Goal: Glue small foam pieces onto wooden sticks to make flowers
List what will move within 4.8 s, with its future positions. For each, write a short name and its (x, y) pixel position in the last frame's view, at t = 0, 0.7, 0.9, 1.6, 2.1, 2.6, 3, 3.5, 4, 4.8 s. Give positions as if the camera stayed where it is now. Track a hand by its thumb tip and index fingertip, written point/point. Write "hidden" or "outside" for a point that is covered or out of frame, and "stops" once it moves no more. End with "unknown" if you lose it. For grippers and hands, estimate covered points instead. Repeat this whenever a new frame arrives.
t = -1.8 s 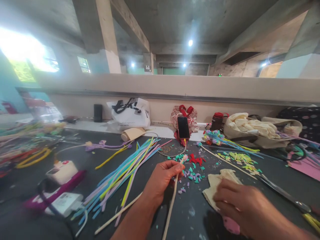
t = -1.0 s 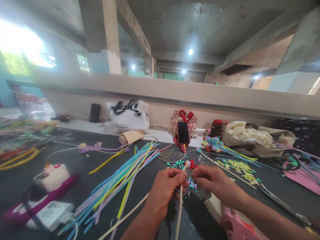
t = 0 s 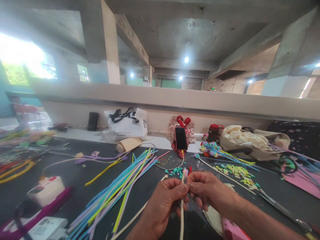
cream stick with lilac flower tip: (182, 208) (181, 206) (182, 206) (184, 202) (183, 203) (182, 205) (178, 214) (178, 210) (178, 209) (187, 202)
small lilac foam piece: (187, 186) (189, 185) (191, 185) (198, 188) (197, 189) (195, 189) (195, 187) (194, 186) (193, 187) (197, 189)
left hand: (189, 186)/(186, 195) (188, 184)/(186, 194) (190, 185)/(185, 194) (193, 195)/(190, 205) (192, 198)/(189, 206) (193, 197)/(190, 206) (194, 193)/(189, 203) (193, 190)/(190, 202) (193, 188)/(189, 202) (198, 192)/(191, 203)
right hand: (188, 187)/(189, 192) (190, 187)/(189, 189) (194, 188)/(193, 192) (203, 187)/(202, 192) (202, 190)/(199, 194) (202, 190)/(199, 195) (206, 184)/(197, 183) (205, 199)/(194, 176) (201, 198)/(191, 183) (205, 203)/(196, 184)

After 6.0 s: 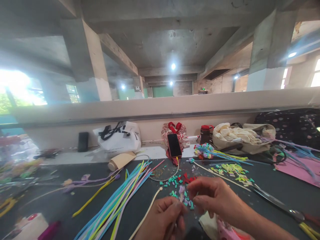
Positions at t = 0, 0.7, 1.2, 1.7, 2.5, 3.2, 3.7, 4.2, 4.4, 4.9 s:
cream stick with lilac flower tip: (177, 213) (187, 217) (185, 217) (174, 208) (183, 209) (189, 215) (187, 214) (184, 212) stops
small lilac foam piece: (182, 190) (192, 202) (190, 200) (181, 193) (187, 197) (194, 203) (192, 204) (190, 201) stops
left hand: (181, 199)/(185, 215) (194, 213)/(191, 232) (193, 213)/(192, 230) (181, 197)/(180, 209) (187, 201)/(186, 217) (195, 209)/(189, 216) (194, 207)/(187, 216) (189, 205)/(185, 214) stops
right hand: (194, 204)/(187, 196) (195, 218)/(187, 203) (196, 214)/(187, 199) (196, 209)/(188, 198) (199, 210)/(188, 194) (200, 218)/(189, 201) (193, 207)/(189, 204) (193, 203)/(189, 201) (193, 202)/(189, 202) (193, 204)/(190, 204)

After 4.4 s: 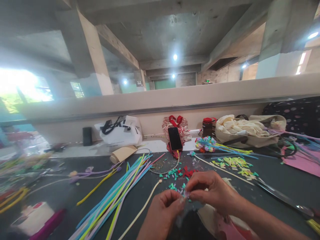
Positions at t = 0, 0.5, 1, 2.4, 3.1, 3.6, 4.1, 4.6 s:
cream stick with lilac flower tip: (180, 205) (180, 206) (179, 201) (179, 202) (174, 196) (176, 201) stops
small lilac foam piece: (186, 195) (185, 196) (184, 191) (184, 193) (177, 184) (182, 186) (178, 186) (180, 189)
left hand: (186, 199)/(182, 206) (186, 198)/(182, 206) (184, 196)/(180, 203) (181, 194)/(178, 201) (179, 190)/(176, 199) (179, 191)/(180, 204) (181, 197)/(177, 203) (181, 199)/(178, 202)
right hand: (190, 196)/(186, 196) (190, 198)/(187, 197) (192, 187)/(185, 178) (191, 204)/(184, 196) (194, 178)/(195, 178) (192, 174)/(201, 190) (192, 191)/(191, 192) (198, 191)/(190, 196)

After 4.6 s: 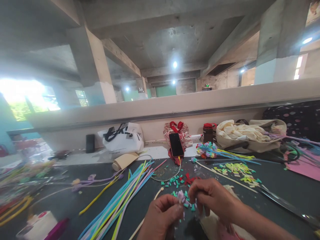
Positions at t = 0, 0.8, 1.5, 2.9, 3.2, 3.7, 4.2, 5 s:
cream stick with lilac flower tip: (178, 211) (183, 216) (167, 224) (158, 230) (160, 229) (172, 228) (180, 236) (181, 221)
small lilac foam piece: (181, 196) (176, 192) (172, 188) (164, 181) (165, 182) (170, 187) (175, 190) (175, 192)
small lilac foam piece: hidden hidden hidden hidden hidden (181, 193) (238, 215) (183, 202)
left hand: (183, 206)/(179, 210) (189, 218)/(188, 221) (176, 200)/(172, 207) (166, 191)/(165, 197) (167, 192)/(167, 197) (175, 197)/(173, 202) (181, 201)/(180, 207) (184, 206)/(183, 216)
right hand: (199, 198)/(192, 204) (193, 215)/(186, 210) (195, 192)/(199, 198) (178, 203)/(176, 205) (178, 194)/(178, 199) (183, 195)/(183, 198) (234, 215)/(235, 216) (184, 207)/(184, 209)

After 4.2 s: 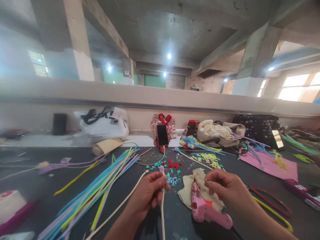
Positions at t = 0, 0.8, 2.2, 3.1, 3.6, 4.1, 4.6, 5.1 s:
cream stick with lilac flower tip: (163, 200) (165, 190) (165, 196) (163, 194) (163, 194) (165, 196) (167, 197) (167, 202)
small lilac foam piece: (162, 169) (161, 171) (165, 174) (163, 172) (163, 172) (166, 175) stops
small lilac foam piece: (206, 183) (167, 177) (171, 183) hidden hidden (171, 184) (172, 188) hidden
left hand: (167, 176)/(164, 181) (168, 180)/(166, 188) (172, 182)/(168, 191) (171, 179)/(167, 189) (170, 179)/(167, 189) (174, 182)/(168, 190) (175, 187)/(171, 194) (176, 185)/(171, 192)
right hand: (203, 183)/(204, 184) (168, 181)/(168, 182) (175, 181)/(171, 183) (179, 174)/(177, 177) (178, 175)/(182, 180) (175, 186)/(172, 187) (177, 190)/(175, 191) (192, 175)/(188, 178)

